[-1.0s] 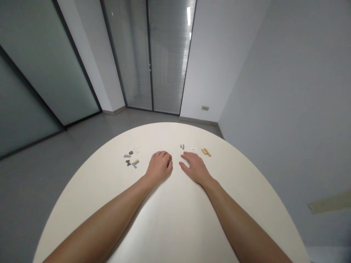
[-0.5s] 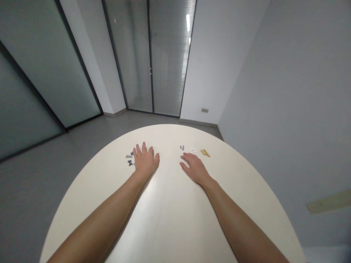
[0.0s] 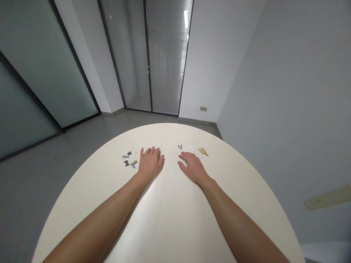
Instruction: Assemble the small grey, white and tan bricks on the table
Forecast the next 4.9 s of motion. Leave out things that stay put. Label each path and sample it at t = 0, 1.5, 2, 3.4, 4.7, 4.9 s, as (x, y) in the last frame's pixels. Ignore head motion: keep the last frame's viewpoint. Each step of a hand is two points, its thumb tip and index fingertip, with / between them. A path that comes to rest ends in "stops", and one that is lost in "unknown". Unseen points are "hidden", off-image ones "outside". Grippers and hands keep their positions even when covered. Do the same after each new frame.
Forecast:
left hand: (162, 156)/(160, 150) (171, 160)/(172, 158) (171, 161)/(173, 159) (172, 160)/(173, 160) stops

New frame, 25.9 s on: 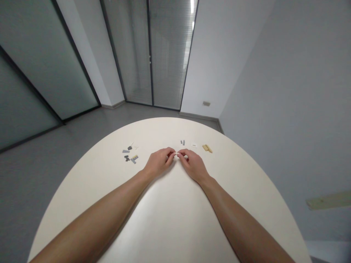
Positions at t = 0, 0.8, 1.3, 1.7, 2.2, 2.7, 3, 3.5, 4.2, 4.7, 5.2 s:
small flat tan brick: hidden (177, 151) (177, 151) (177, 152) (177, 152) (177, 152) (177, 152) (182, 149) (200, 144) (198, 148) (196, 149)
right hand: (179, 155)/(177, 155) (180, 155)/(178, 153) (178, 155)/(178, 154) (179, 156)/(177, 155) (180, 157)/(177, 155) (179, 155)/(177, 155) (180, 155)/(178, 152) (185, 151)/(185, 148) (203, 144)/(203, 143) (200, 147)/(199, 146) (199, 149)/(196, 147)

